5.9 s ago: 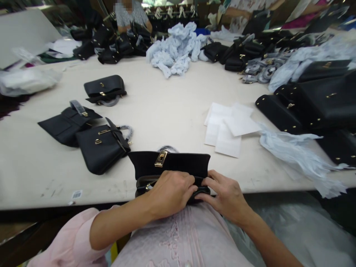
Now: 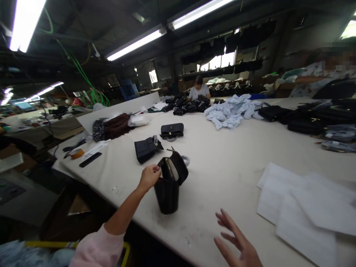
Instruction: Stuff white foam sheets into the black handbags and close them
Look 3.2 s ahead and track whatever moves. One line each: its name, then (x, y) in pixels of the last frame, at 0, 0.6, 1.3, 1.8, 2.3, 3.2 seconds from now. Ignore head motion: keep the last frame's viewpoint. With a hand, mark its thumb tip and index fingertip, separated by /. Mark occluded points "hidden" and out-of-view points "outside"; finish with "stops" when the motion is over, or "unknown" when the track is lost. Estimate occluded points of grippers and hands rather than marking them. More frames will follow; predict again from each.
black handbag: (169, 182) (237, 223) (228, 241) (232, 237) (224, 239) (231, 231)
left hand: (161, 170)/(160, 172) (230, 235)/(223, 219) (211, 199)/(218, 192) (215, 204)/(217, 208) (211, 213)/(207, 210) (208, 215)/(204, 206)
right hand: (219, 237)/(221, 213) (256, 233)/(249, 217) (272, 244)/(264, 225) (204, 235)/(216, 243) (186, 262)/outside outside/(214, 250)

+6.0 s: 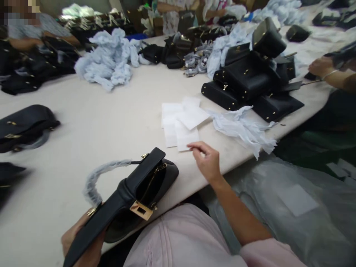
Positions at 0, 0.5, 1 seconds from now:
black handbag: hidden (134, 203) (128, 198)
white foam sheet: (192, 116) (187, 115) (186, 208)
right hand: (195, 149)/(186, 146) (198, 121)/(194, 115) (207, 190)/(183, 196)

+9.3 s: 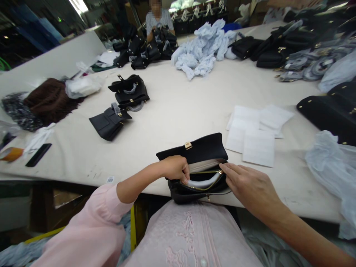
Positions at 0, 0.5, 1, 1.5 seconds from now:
black handbag: (196, 171) (199, 177) (196, 175) (196, 178)
right hand: (229, 175)/(220, 166) (235, 179)/(224, 173) (234, 174)/(228, 169) (225, 177)/(223, 165)

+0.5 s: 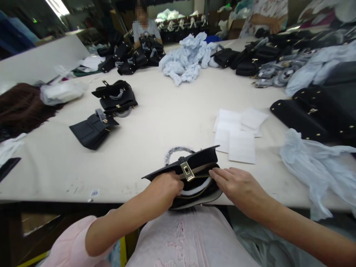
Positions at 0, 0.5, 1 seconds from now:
right hand: (221, 178)/(210, 173) (219, 173)/(214, 169) (212, 177)/(210, 165)

